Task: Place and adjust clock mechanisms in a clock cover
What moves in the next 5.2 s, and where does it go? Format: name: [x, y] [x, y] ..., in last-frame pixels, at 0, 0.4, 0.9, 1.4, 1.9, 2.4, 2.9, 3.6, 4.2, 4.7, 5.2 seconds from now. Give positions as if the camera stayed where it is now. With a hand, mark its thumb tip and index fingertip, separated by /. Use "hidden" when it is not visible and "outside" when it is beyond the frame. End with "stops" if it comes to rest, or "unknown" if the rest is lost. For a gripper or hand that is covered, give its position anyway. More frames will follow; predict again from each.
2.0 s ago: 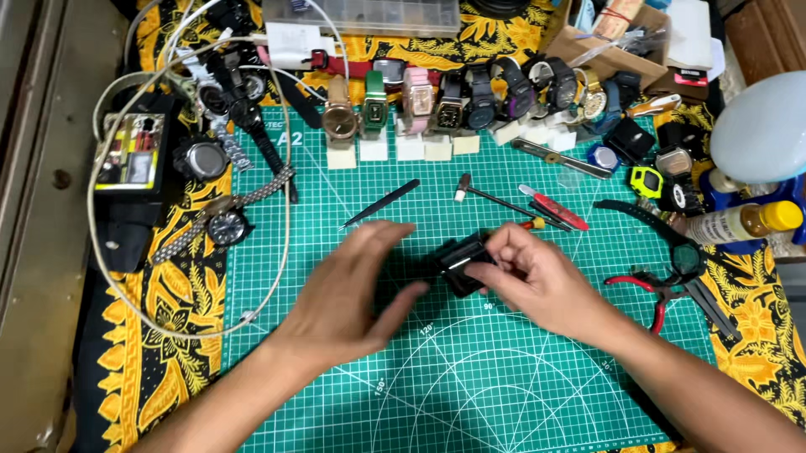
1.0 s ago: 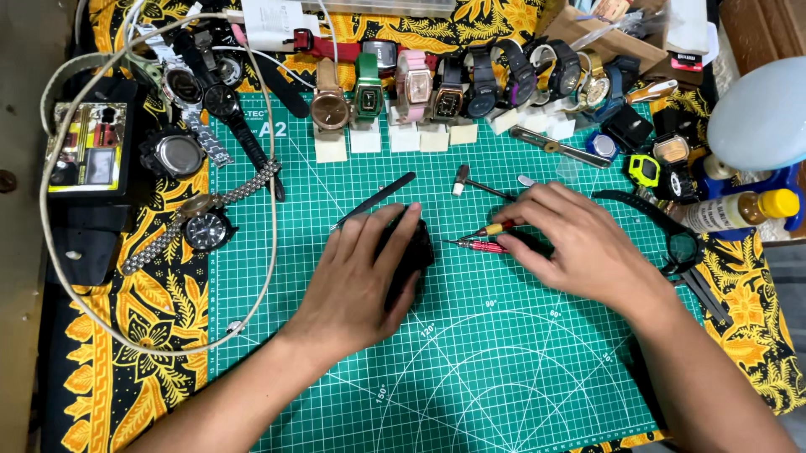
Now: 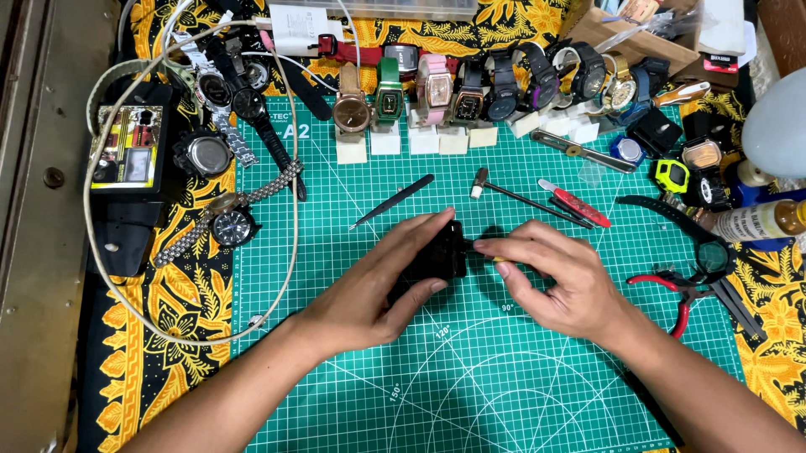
black square clock movement housing: [441, 252] [440, 254] [437, 256] [436, 258] [437, 264] [436, 265] [440, 267] [429, 268] [398, 236] [395, 225] [390, 240]
yellow and red screwdriver: [497, 258] [498, 259] [498, 258] [502, 259] [509, 267] [510, 267] [510, 269] [509, 240] [519, 229] stops
red-handled pry knife: [577, 204] [577, 204] [577, 204] [577, 204] [577, 204] [577, 204] [577, 204] [577, 204] [577, 204] [578, 185] [559, 177]
left hand: [439, 285]/[450, 218] [436, 285]/[450, 217] [430, 285]/[444, 216] [433, 287]/[447, 217] [437, 295]/[448, 228] [440, 297]/[451, 227] [440, 297]/[450, 231] [442, 301]/[451, 211] [413, 241]/[418, 215] [427, 252]/[417, 178] [431, 260]/[411, 205]
right hand: [500, 259]/[475, 245] [504, 256]/[478, 243] [505, 256]/[479, 245] [506, 256]/[478, 246] [495, 265]/[472, 256] [486, 265]/[465, 256] [487, 268]/[471, 263] [497, 248]/[494, 238] [535, 224]/[528, 205] [578, 215]/[581, 188] [568, 201]/[567, 192]

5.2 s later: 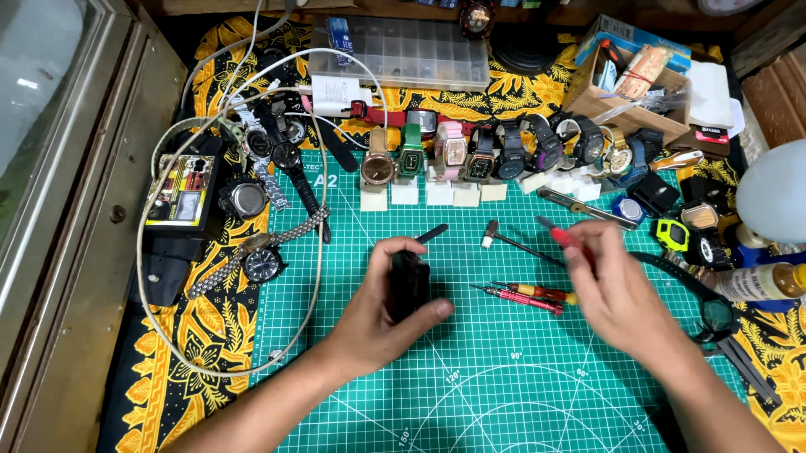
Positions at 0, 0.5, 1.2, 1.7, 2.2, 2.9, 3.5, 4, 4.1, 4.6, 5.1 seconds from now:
black square clock movement housing: [408, 286] [416, 299] [416, 296] [419, 297] [417, 297] [416, 303] [420, 309] [419, 308] [420, 311] [417, 290] [423, 296]
red-handled pry knife: [562, 237] [458, 298] [463, 294] [469, 301] [456, 302] [411, 311] [413, 313] [408, 312] [411, 313] [418, 297] [396, 309]
left hand: [446, 306]/[428, 254] [453, 318]/[439, 274] [451, 318]/[447, 273] [452, 321]/[450, 277] [451, 325]/[448, 278] [447, 322]/[441, 293] [452, 338]/[444, 299] [453, 333]/[441, 295] [453, 337]/[443, 294] [436, 310]/[426, 252] [439, 324]/[422, 268]
right hand: [572, 256]/[572, 248] [468, 307]/[463, 289] [466, 307]/[451, 290] [466, 314]/[454, 298] [468, 310]/[457, 294] [472, 313]/[460, 304] [475, 316]/[469, 309] [467, 315]/[462, 316] [467, 316]/[462, 323] [469, 307]/[462, 292] [455, 319]/[447, 303]

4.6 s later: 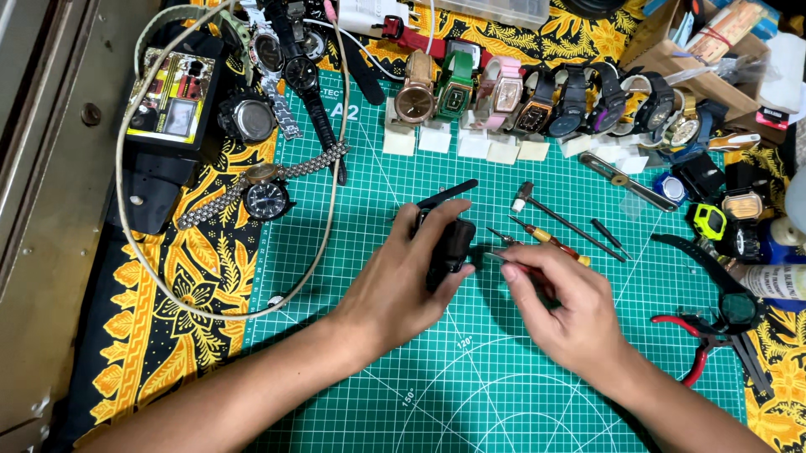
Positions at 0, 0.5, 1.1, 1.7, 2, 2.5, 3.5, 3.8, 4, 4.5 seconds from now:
red-handled pry knife: [519, 264] [495, 278] [492, 283] [480, 279] [476, 274] [496, 277] [481, 277] [481, 273] [480, 274] [484, 282]
left hand: [469, 272]/[466, 207] [465, 287]/[455, 225] [469, 288]/[451, 239] [473, 293]/[449, 253] [469, 297]/[444, 250] [477, 292]/[444, 244] [477, 275]/[438, 236] [479, 274]/[436, 238] [477, 274]/[437, 237] [473, 278]/[442, 235]
right hand: [508, 274]/[500, 257] [492, 285]/[485, 267] [492, 290]/[486, 269] [493, 293]/[472, 266] [498, 289]/[476, 264] [495, 288]/[491, 267] [489, 298]/[479, 264] [491, 294]/[480, 266] [489, 296]/[479, 264] [490, 296]/[482, 273]

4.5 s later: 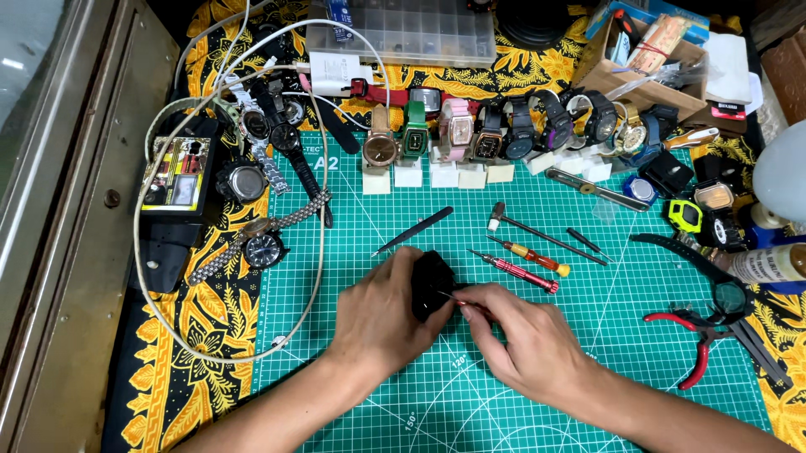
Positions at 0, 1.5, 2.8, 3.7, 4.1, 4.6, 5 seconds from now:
black square clock movement housing: [431, 284] [432, 278] [438, 280] [448, 273] [451, 267] [444, 251] [458, 271]
red-handled pry knife: [461, 302] [507, 283] [503, 290] [497, 306] [501, 304] [517, 305] [515, 310]
left hand: [453, 300]/[420, 263] [448, 296]/[444, 241] [452, 299]/[466, 277] [455, 308]/[461, 296] [455, 299]/[464, 290] [430, 260]/[433, 238] [444, 276]/[451, 255]
right hand: [467, 315]/[459, 294] [486, 274]/[482, 239] [477, 289]/[472, 264] [474, 303]/[467, 273] [479, 299]/[465, 270] [489, 284]/[493, 258] [482, 292]/[481, 267]

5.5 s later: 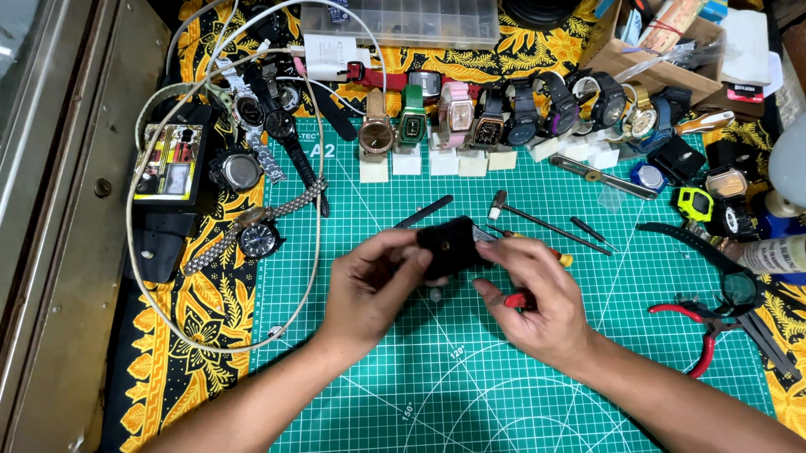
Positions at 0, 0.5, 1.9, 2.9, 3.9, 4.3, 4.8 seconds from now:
black square clock movement housing: [446, 248] [370, 194] [438, 256] [458, 272] [378, 201] [386, 205] [408, 216]
red-handled pry knife: [515, 299] [488, 252] hidden hidden [536, 269] stops
small translucent plastic gear: hidden hidden [498, 260] [468, 275] [377, 200] [386, 205] [408, 214]
left hand: [431, 262]/[435, 240] [360, 209]/[359, 203] [419, 255]/[436, 218] [437, 271]/[452, 261] [354, 209]/[366, 197] [374, 223]/[373, 198] [393, 238]/[395, 202]
right hand: [482, 274]/[476, 251] [495, 263]/[484, 228] [491, 264]/[500, 246] [469, 288]/[471, 285] [454, 273]/[448, 250] [438, 278]/[433, 272] [444, 283]/[444, 275]

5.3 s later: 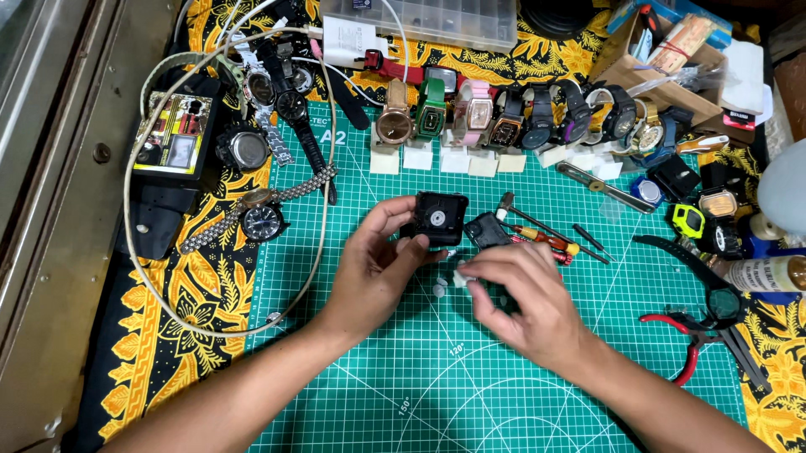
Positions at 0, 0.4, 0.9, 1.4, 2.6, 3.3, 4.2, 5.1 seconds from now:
black square clock movement housing: [438, 219] [466, 255] [470, 258] [468, 259] [466, 255] [424, 205] [464, 240] [465, 247]
small translucent plastic gear: [438, 218] [469, 253] hidden hidden [462, 251] [416, 205] [454, 237] [458, 245]
small translucent plastic gear: [462, 267] [483, 251] [474, 261] [467, 254] [471, 254] [425, 205] [464, 238] [467, 249]
small translucent plastic gear: hidden hidden hidden hidden hidden [476, 271] [499, 240] [476, 243]
left hand: [425, 241]/[432, 202] [455, 277]/[463, 233] [463, 286]/[470, 239] [463, 283]/[467, 237] [460, 276]/[466, 223] [415, 232]/[402, 171] [458, 276]/[453, 201] [460, 284]/[456, 211]
right hand: [468, 287]/[460, 274] [493, 255]/[490, 242] [486, 253]/[477, 251] [473, 254]/[469, 242] [485, 245]/[471, 238] [478, 277]/[470, 263] [503, 247]/[507, 224] [482, 253]/[474, 250]

